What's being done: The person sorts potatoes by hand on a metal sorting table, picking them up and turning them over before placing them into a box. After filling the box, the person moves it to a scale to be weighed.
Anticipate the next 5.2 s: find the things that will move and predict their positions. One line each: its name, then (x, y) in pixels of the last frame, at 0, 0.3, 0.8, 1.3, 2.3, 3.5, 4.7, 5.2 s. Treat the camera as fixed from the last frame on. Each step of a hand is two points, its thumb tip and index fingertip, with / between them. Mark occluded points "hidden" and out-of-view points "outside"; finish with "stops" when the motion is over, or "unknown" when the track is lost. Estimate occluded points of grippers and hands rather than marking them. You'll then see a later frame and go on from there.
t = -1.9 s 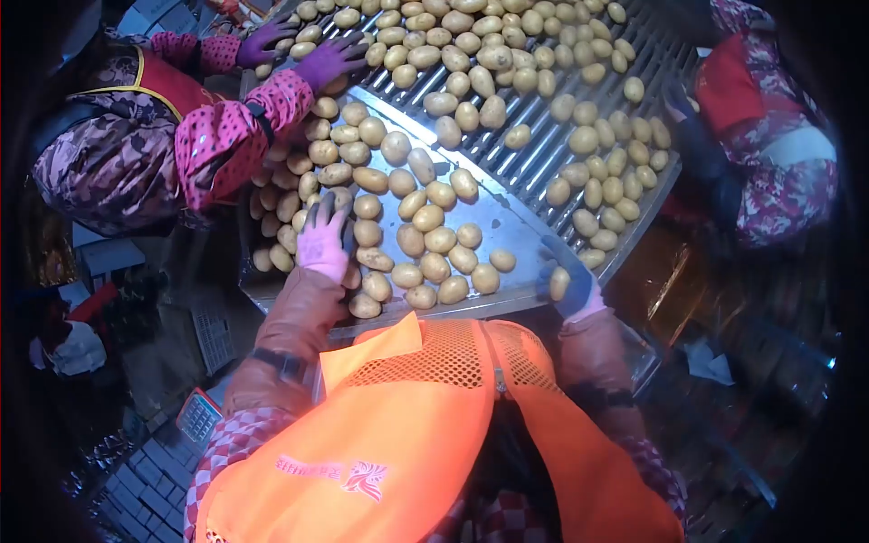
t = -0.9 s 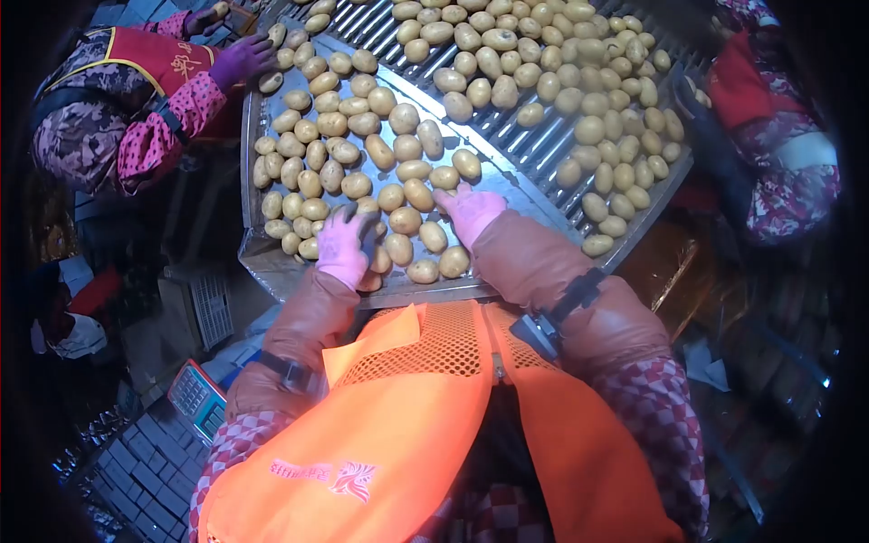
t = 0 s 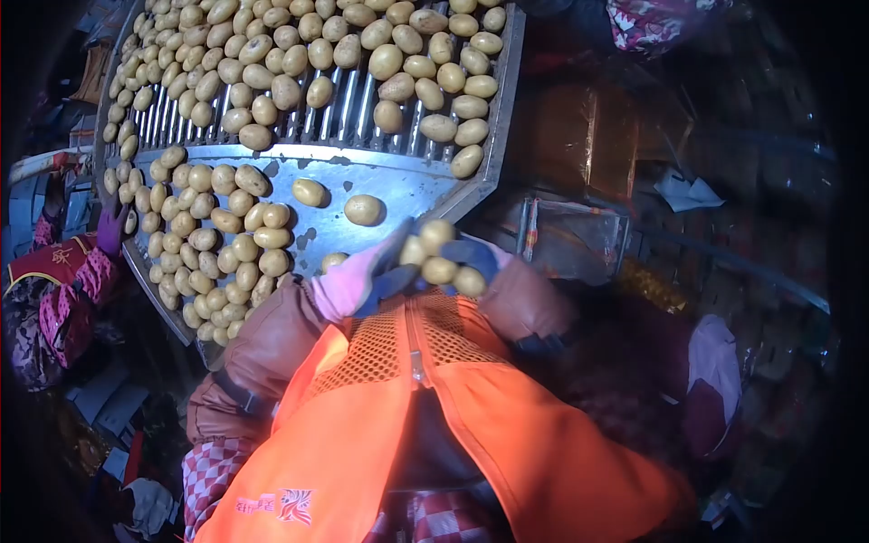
handful of yellow potatoes: (443, 258) (576, 246) hidden hidden hidden hidden hidden hidden
yellow potato: (363, 209) (363, 209) (360, 228) (316, 216) hidden hidden hidden hidden
left hand: (413, 268)/(420, 226) (222, 250)/(221, 233) (289, 269)/(260, 252) (220, 262)/(203, 258) (304, 278)/(273, 242) (227, 315)/(210, 308) (263, 275)/(233, 254) (279, 296)/(253, 275)
right hand: (448, 243)/(429, 247) (579, 234)/(570, 231) (339, 209)/(331, 195) (301, 248)/(280, 202) (644, 93)/(656, 87) (293, 259)/(268, 245) (312, 165)/(310, 176) (294, 97)/(285, 67)

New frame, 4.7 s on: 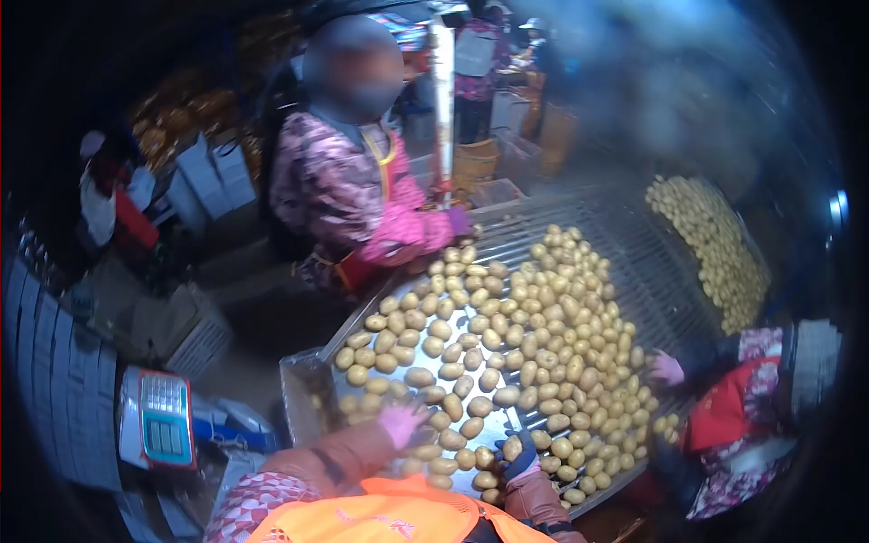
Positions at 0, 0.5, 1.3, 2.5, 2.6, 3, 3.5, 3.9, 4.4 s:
left hand: (431, 433)/(434, 403) (412, 444)/(421, 420) (446, 460)/(452, 432) (422, 443)/(423, 412) (434, 451)/(435, 419) (417, 414)/(402, 386) (451, 412)/(462, 390) (423, 446)/(426, 423) (409, 399)/(421, 380)
right hand: (517, 433)/(504, 431) (541, 386)/(558, 368) (498, 441)/(493, 412) (491, 486)/(496, 475) (474, 476)/(478, 461) (512, 406)/(530, 380) (497, 434)/(495, 425) (522, 432)/(526, 421) (501, 432)/(515, 410)

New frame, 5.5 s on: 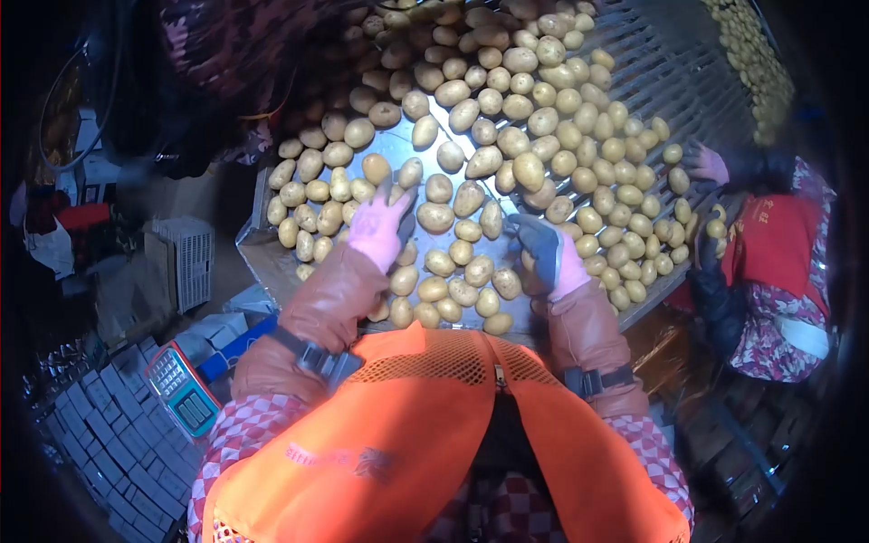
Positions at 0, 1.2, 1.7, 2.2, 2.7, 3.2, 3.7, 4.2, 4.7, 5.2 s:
handful of yellow potatoes: (530, 258) (547, 292) (573, 379) hidden hidden hidden hidden hidden hidden hidden
pair of yellow potatoes: hidden hidden (413, 186) (494, 282) (576, 413) hidden hidden hidden hidden hidden
handful of yellow potatoes: hidden hidden hidden hidden hidden hidden hidden (442, 303) (467, 306) (462, 294)
left hand: (398, 233)/(413, 195) (410, 203)/(417, 188) (409, 209)/(418, 183) (496, 300)/(495, 273) (412, 272)/(411, 246) (342, 246)/(343, 223) (308, 299)/(303, 284) (339, 302)/(329, 290) (378, 252)/(377, 226) (376, 271)/(375, 235)
right hand: (517, 236)/(508, 222) (581, 286)/(551, 259) (588, 375)/(587, 364) (582, 380)/(572, 356) (581, 407)/(590, 388) (481, 315)/(472, 283) (490, 309)/(481, 288) (447, 329)/(424, 305) (454, 313)/(444, 278) (473, 269)/(427, 274)

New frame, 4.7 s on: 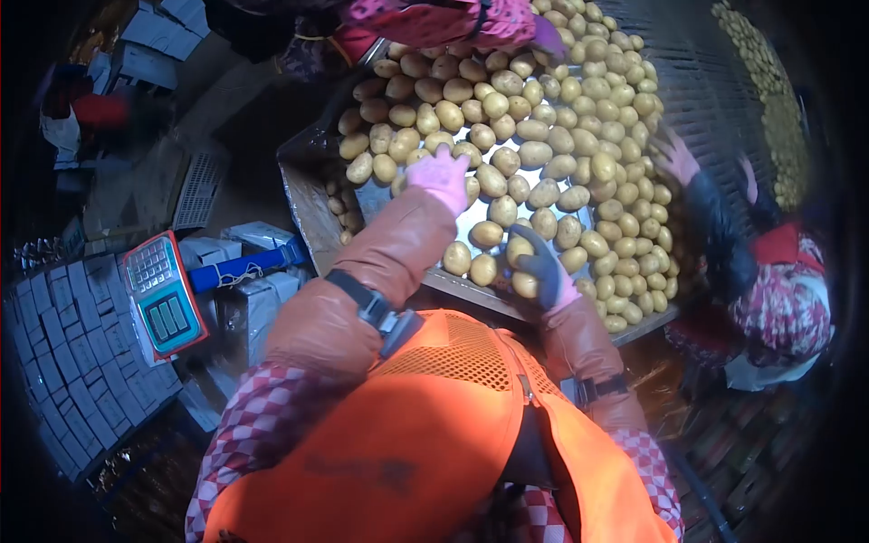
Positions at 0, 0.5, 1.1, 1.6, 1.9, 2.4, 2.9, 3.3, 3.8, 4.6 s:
handful of yellow potatoes: (521, 267) (531, 247) (532, 236) (553, 235) (557, 231) (580, 263) (595, 414) (574, 411) hidden hidden
pair of yellow potatoes: hidden hidden hidden hidden hidden (476, 183) (591, 313) hidden hidden hidden
left hand: (456, 186)/(459, 163) (450, 203)/(457, 170) (407, 168)/(404, 151) (397, 139)/(393, 129) (416, 108)/(412, 105) (506, 180)/(491, 181) (611, 307)/(587, 315) (610, 389)/(629, 372) (439, 235)/(430, 199) (504, 188)/(514, 179)
right hand: (515, 266)/(508, 233) (555, 220)/(506, 217) (579, 202)/(530, 188) (592, 206)/(549, 191) (595, 206)/(555, 189) (629, 250)/(589, 224) (610, 444)/(613, 416) (589, 433)/(594, 420) (641, 275)/(638, 261) (551, 227)/(543, 216)

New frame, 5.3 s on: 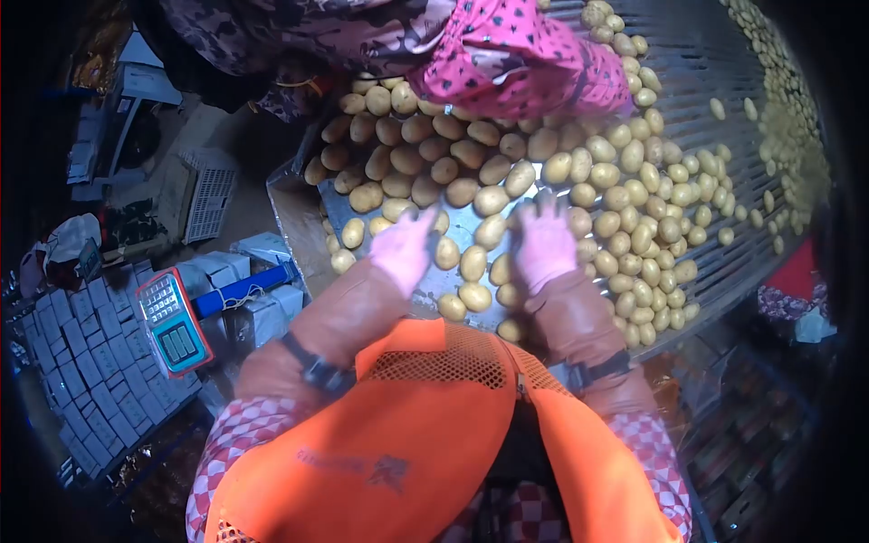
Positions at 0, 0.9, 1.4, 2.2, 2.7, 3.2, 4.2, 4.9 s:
handful of yellow potatoes: hidden (590, 226) (572, 244) (552, 285) (569, 352) hidden hidden hidden
left hand: (425, 239)/(428, 214) (445, 238)/(456, 210) (489, 150)/(514, 130) (488, 214)/(478, 194) (502, 223)/(525, 201) (496, 284)/(507, 268) (508, 269)/(524, 251) (552, 346)/(555, 327)
right hand: (531, 235)/(526, 208) (598, 212)/(585, 187) (582, 224)/(564, 210) (541, 284)/(515, 256) (564, 332)/(554, 332) (596, 396)/(598, 384) (558, 311)/(543, 293) (584, 399)/(593, 383)

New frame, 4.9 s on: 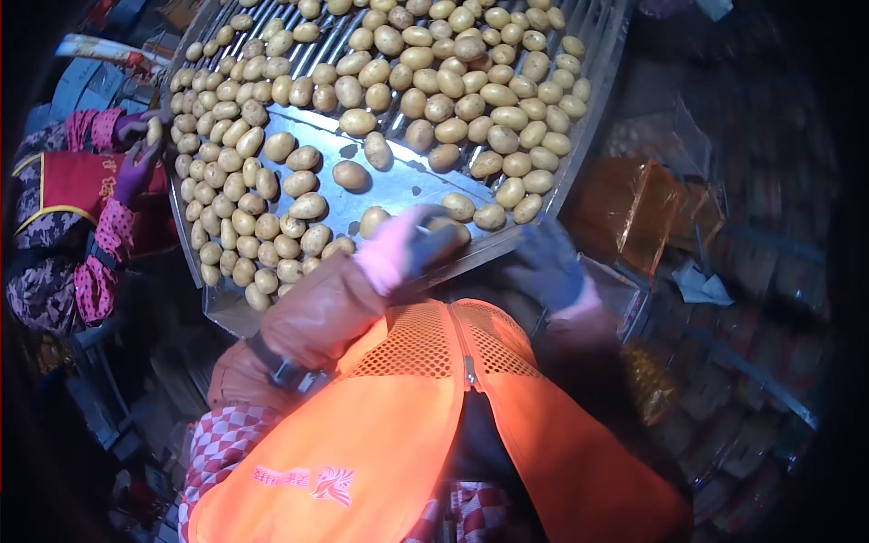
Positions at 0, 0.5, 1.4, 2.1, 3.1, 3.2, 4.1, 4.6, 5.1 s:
handful of yellow potatoes: hidden hidden hidden hidden hidden hidden hidden (438, 177) (415, 240)
left hand: (442, 234)/(437, 216) (288, 243)/(267, 224) (286, 281)/(269, 263) (295, 290)/(274, 271) (287, 210)/(291, 186) (287, 211)/(287, 190) (296, 242)/(285, 226) (329, 245)/(330, 222) (406, 253)/(385, 224)
right hand: (541, 251)/(538, 230) (516, 231)/(525, 198) (402, 135)/(400, 103) (339, 111)/(337, 82) (362, 259)/(362, 252) (370, 267)/(359, 259) (340, 168)/(337, 164) (432, 142)/(409, 153) (451, 202)/(389, 218)

